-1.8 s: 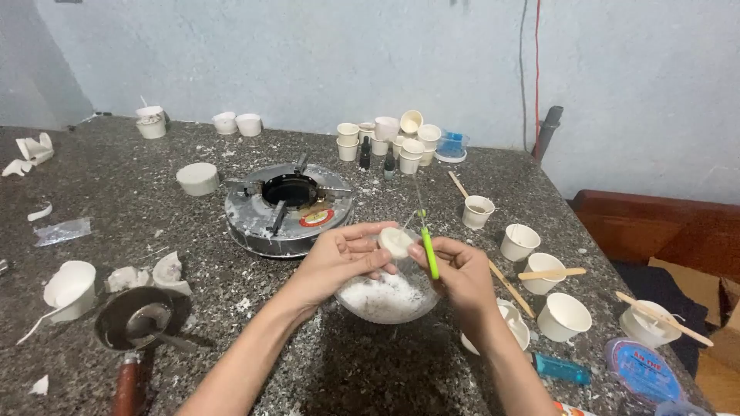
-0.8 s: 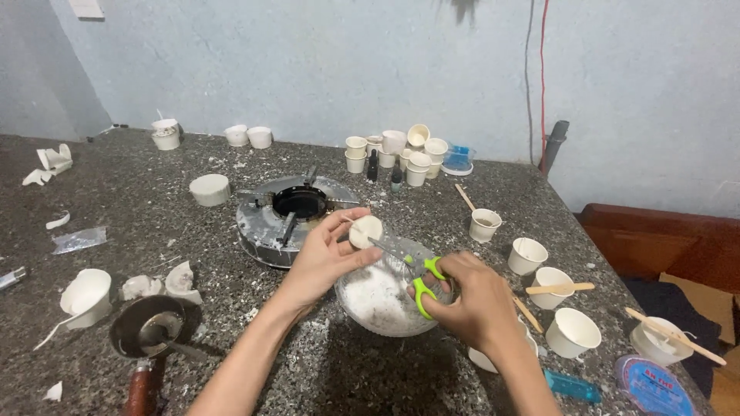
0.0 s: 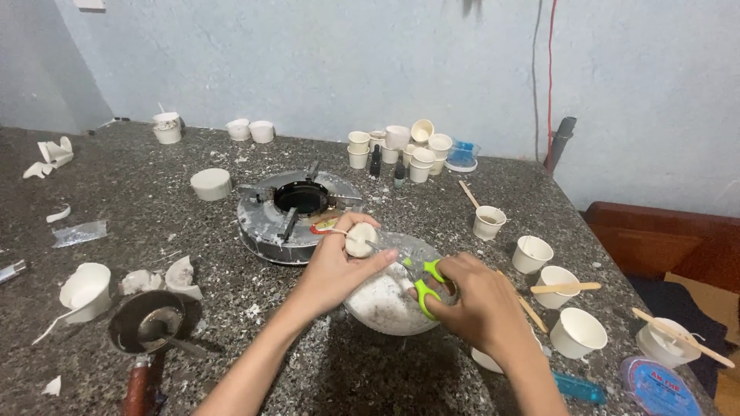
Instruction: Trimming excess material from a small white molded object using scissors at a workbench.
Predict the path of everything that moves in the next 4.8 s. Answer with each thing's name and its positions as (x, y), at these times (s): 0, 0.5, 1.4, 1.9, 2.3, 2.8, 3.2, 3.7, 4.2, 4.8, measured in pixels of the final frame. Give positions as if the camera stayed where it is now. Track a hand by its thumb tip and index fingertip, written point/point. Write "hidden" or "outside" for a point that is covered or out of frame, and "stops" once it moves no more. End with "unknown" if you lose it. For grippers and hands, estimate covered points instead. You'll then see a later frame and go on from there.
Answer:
small round white wax candle with wick: (361, 239) (362, 250) (365, 253) (365, 256) (364, 260) (364, 265) (365, 262) (368, 249) (368, 253) (365, 259)
green-handled scissors: (415, 273) (416, 279) (416, 282) (415, 284) (415, 285) (414, 288) (416, 283) stops
left hand: (396, 258)/(380, 235) (401, 263)/(378, 255) (401, 262)/(382, 256) (401, 262)/(382, 260) (401, 264)/(385, 264) (403, 266)/(378, 277) (401, 264)/(379, 264) (396, 262)/(383, 244) (398, 255)/(382, 252) (398, 256)/(379, 264)
right hand: (429, 299)/(446, 297) (428, 307)/(447, 299) (404, 305)/(442, 305) (404, 308)/(442, 305) (402, 310)/(438, 308) (398, 310)/(435, 313) (407, 307)/(446, 312) (401, 307)/(440, 310) (405, 307)/(441, 305) (399, 308)/(437, 304)

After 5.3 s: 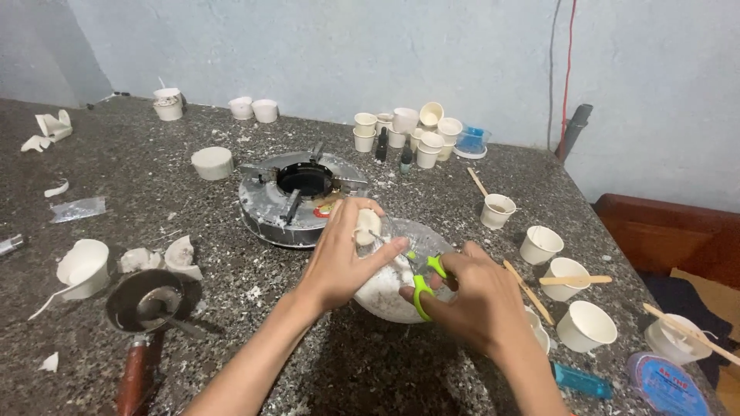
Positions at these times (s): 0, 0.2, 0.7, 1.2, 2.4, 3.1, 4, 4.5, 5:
small round white wax candle with wick: (368, 226) (372, 229) (373, 235) (371, 239) (365, 219) (379, 228) (358, 207) (365, 196) (265, 156)
green-handled scissors: (419, 267) (419, 267) (421, 266) (421, 267) (430, 255) (430, 252) (429, 252) (429, 252) (433, 259)
left hand: (403, 242)/(382, 218) (402, 243)/(386, 223) (404, 237)/(389, 232) (405, 240)/(387, 241) (381, 223)/(380, 193) (401, 244)/(397, 207) (359, 224)/(357, 180) (360, 209)/(363, 177) (272, 165)/(248, 147)
right hand: (403, 291)/(442, 297) (407, 291)/(445, 294) (410, 291)/(446, 291) (407, 291)/(444, 294) (415, 272)/(446, 291) (419, 265)/(458, 292) (418, 268)/(448, 292) (414, 271)/(452, 292) (419, 279)/(458, 296)

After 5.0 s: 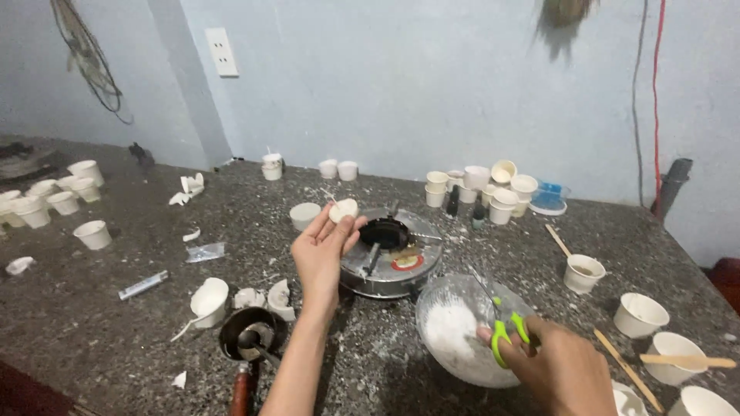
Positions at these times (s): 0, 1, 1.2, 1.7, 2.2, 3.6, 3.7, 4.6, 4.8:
small round white wax candle with wick: (343, 211) (433, 244) (444, 253) (440, 257) (438, 262) (427, 288) stops
green-handled scissors: (499, 317) (486, 313) (484, 315) (485, 309) (481, 316) (475, 329) (475, 330) (479, 332) (481, 336)
left hand: (350, 220)/(329, 203) (436, 261)/(431, 225) (444, 273)/(439, 231) (451, 281)/(437, 241) (452, 284)/(448, 243) (468, 303)/(452, 296) (466, 303)/(452, 295) (470, 312)/(456, 287) (472, 319)/(458, 292)
right hand: (484, 336)/(528, 359) (473, 334)/(513, 348) (472, 336)/(519, 352) (482, 333)/(512, 347) (471, 338)/(513, 352) (459, 354)/(500, 357) (456, 353)/(499, 362) (462, 358)/(501, 369) (465, 366)/(506, 367)

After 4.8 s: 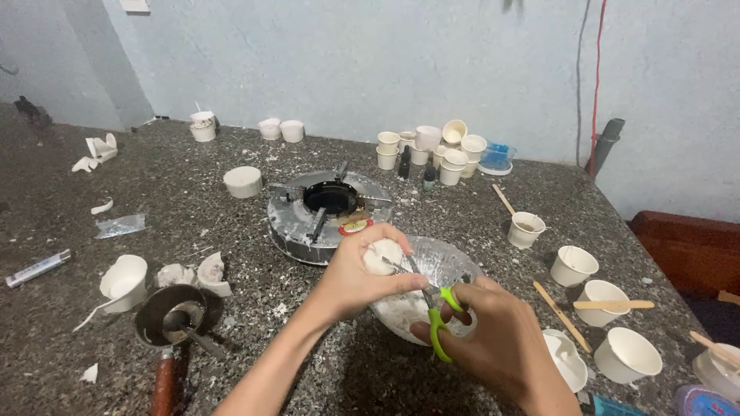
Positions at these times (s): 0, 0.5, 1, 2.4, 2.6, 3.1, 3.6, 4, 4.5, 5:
small round white wax candle with wick: (383, 257) (380, 259) (385, 261) (395, 236) (400, 235) (386, 210) (371, 194) (394, 210) (396, 214) (404, 232)
green-handled scissors: (434, 300) (429, 300) (432, 299) (447, 282) (444, 286) (465, 264) (467, 262) (449, 271) stops
left hand: (423, 285)/(410, 258) (422, 274)/(406, 264) (429, 274)/(410, 265) (408, 259)/(396, 217) (407, 260)/(408, 216) (388, 235)/(381, 185) (359, 211)/(359, 182) (378, 221)/(384, 198) (381, 225)/(393, 213) (402, 248)/(411, 228)
right hand: (418, 330)/(458, 329) (409, 327)/(446, 339) (411, 319)/(462, 341) (431, 305)/(477, 318) (427, 306)/(467, 316) (470, 290)/(483, 298) (462, 288)/(479, 285) (440, 296)/(465, 293) (440, 296)/(469, 299) (434, 298)/(460, 294)

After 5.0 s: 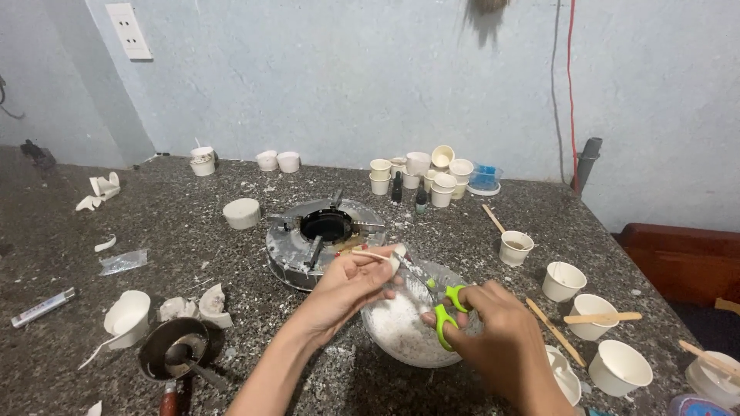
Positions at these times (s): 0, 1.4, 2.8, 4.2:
small round white wax candle with wick: (397, 258) (377, 245) (382, 244) (389, 249)
left hand: (395, 273)/(404, 253) (381, 268)/(381, 219) (390, 266)/(381, 221) (399, 272)/(388, 229)
right hand: (429, 321)/(454, 315) (431, 322)/(470, 333) (433, 319)/(466, 331) (440, 325)/(478, 338)

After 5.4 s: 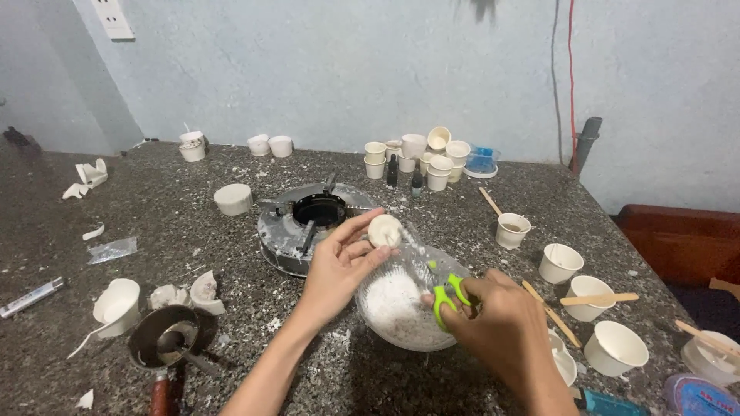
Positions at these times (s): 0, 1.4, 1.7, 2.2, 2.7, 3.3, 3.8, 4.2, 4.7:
right hand: (431, 301)/(468, 317) (433, 307)/(471, 327) (431, 300)/(476, 323) (442, 309)/(480, 328) (431, 302)/(474, 326) (434, 311)/(476, 324) (431, 308)/(474, 323) (437, 310)/(479, 323) (430, 304)/(471, 323)

